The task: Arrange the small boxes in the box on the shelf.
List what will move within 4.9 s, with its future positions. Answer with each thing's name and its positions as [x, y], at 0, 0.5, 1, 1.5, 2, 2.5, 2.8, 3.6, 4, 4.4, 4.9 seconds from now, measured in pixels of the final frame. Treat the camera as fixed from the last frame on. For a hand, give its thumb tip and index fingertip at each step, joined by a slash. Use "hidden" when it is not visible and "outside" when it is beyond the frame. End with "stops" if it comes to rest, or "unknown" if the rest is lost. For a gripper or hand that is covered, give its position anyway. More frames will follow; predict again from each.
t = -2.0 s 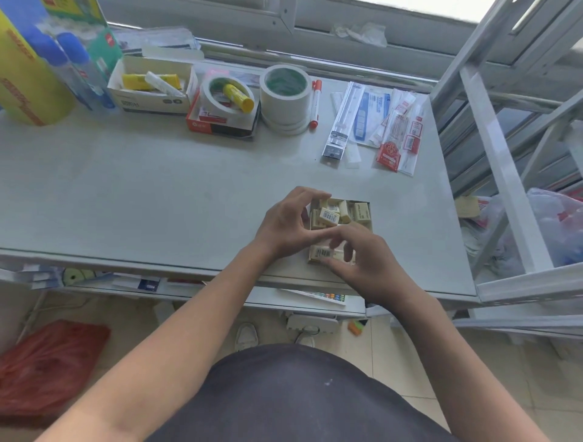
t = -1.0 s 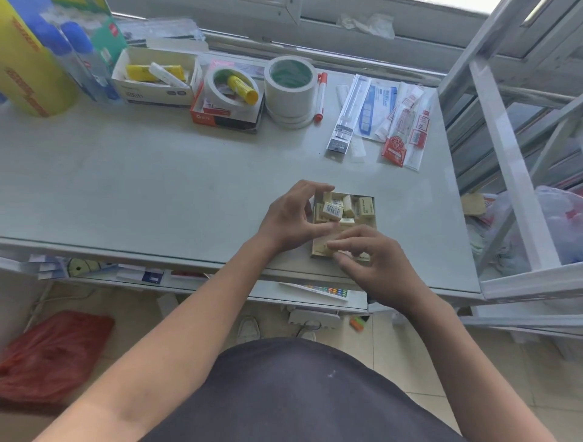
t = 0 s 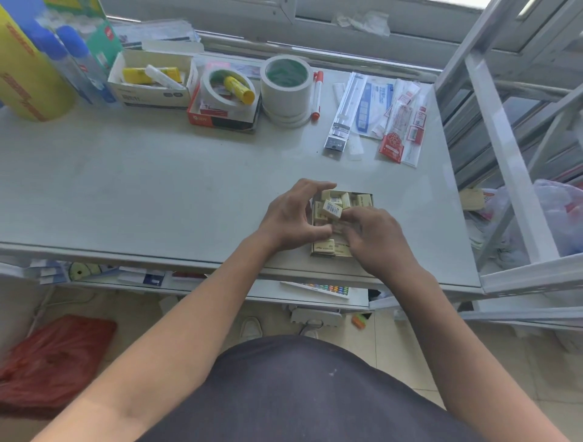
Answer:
small cream eraser box: [332, 210] [332, 210] [332, 210] [333, 210] [348, 224] [364, 240] [365, 249] stops
small cream eraser box: [363, 200] [363, 200] [363, 200] [363, 200] [363, 200] [363, 200] [363, 200] [366, 204] [374, 206] [365, 213] [354, 222]
left hand: [329, 228]/[334, 185] [330, 223]/[332, 187] [331, 223]/[333, 187] [335, 225]/[333, 189] [338, 213]/[330, 187] [333, 199]/[328, 187] [335, 205]/[329, 188] [343, 222]/[336, 186] [341, 215]/[333, 183] [325, 194]/[329, 180] [321, 191]/[327, 187]
right hand: [345, 226]/[336, 217] [342, 235]/[344, 235] [347, 252]/[339, 245] [333, 223]/[335, 207] [332, 217]/[326, 206] [369, 244]/[364, 237] [367, 252]/[358, 243] [358, 216]/[351, 190] [357, 222]/[370, 198] [327, 227]/[350, 222] [326, 232]/[341, 242]

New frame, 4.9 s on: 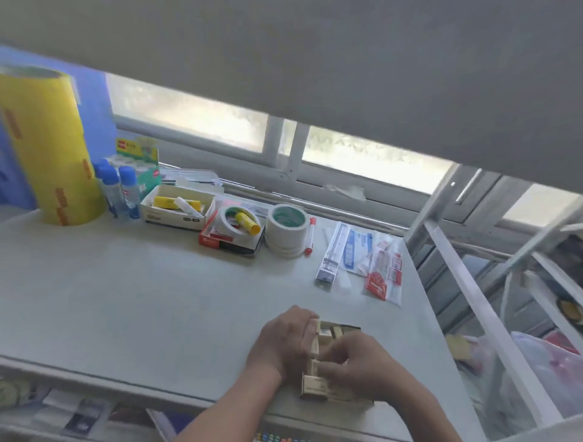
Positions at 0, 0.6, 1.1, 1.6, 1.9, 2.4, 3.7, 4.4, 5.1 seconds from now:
small cream eraser box: [347, 357] [335, 368] [324, 366] [326, 369] [327, 359] [321, 366] [313, 371] stops
small cream eraser box: hidden [316, 346] [316, 346] [316, 346] [316, 346] [316, 346] [316, 346] [314, 348] [339, 374]
left hand: [314, 320]/[319, 317] [312, 319]/[316, 323] [314, 320]/[316, 324] [314, 319]/[316, 324] [308, 315]/[314, 299] [302, 313]/[312, 297] [302, 315]/[311, 308] stops
right hand: [318, 367]/[333, 382] [338, 359]/[337, 365] [330, 360]/[324, 363] [334, 359]/[324, 362] [332, 351]/[326, 349] [317, 360]/[315, 354] [320, 355]/[318, 367] [326, 345]/[327, 353] [336, 368]/[335, 366]

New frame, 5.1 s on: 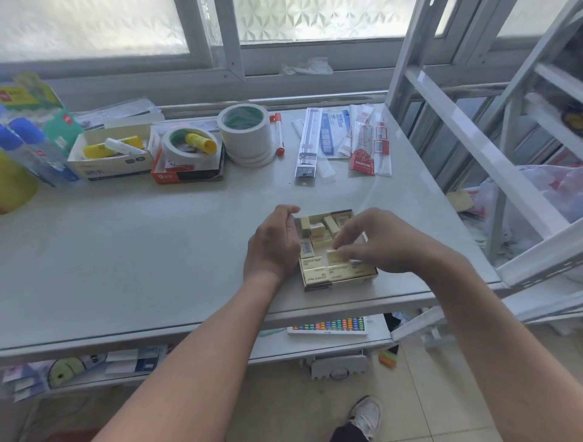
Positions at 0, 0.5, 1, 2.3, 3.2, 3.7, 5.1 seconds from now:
small cream eraser box: hidden hidden hidden [343, 223] [343, 223] [342, 219] [327, 254]
small cream eraser box: [318, 230] [318, 230] [319, 231] [348, 249] [357, 257] [357, 257] hidden
right hand: [333, 253]/[332, 252] [321, 233]/[325, 223] [317, 234]/[313, 222] [350, 238]/[351, 237] [335, 235]/[337, 201] [346, 214]/[345, 213] [330, 259]/[327, 248]

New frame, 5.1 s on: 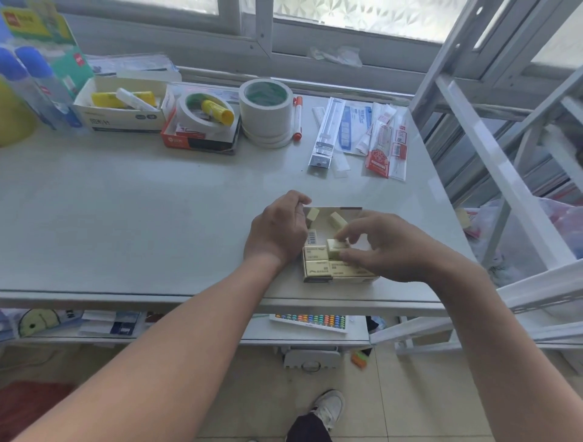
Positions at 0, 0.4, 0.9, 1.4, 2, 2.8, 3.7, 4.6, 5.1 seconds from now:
small cream eraser box: [338, 221] [339, 220] [358, 244] hidden hidden [363, 256] stops
small cream eraser box: [311, 237] [311, 237] [311, 237] [311, 237] [311, 237] [311, 237] [333, 236] [315, 242] [315, 242]
small cream eraser box: [337, 248] [340, 243] [340, 243] [332, 228] [338, 245] [340, 254] stops
right hand: [334, 254]/[332, 242] [333, 222]/[346, 227] [359, 238]/[358, 236] [327, 229]/[325, 217] [337, 232]/[325, 232] [337, 230]/[328, 224] [327, 237]/[331, 233] [327, 216]/[323, 209] [334, 226]/[325, 209]

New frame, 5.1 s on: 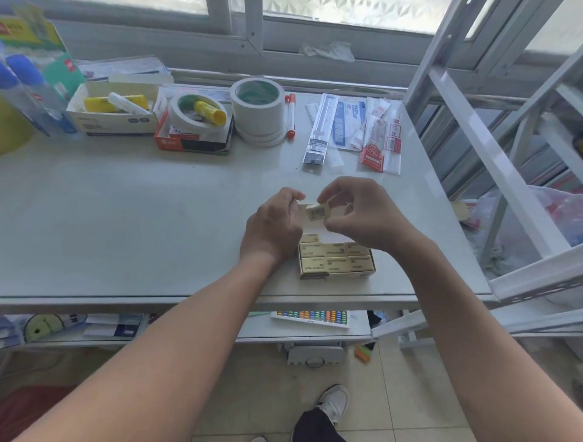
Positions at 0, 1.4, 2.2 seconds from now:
small cream eraser box: [317, 211] [312, 235] [310, 236]
right hand: [329, 223]/[319, 205] [305, 228]/[312, 231] [342, 271]/[369, 222]

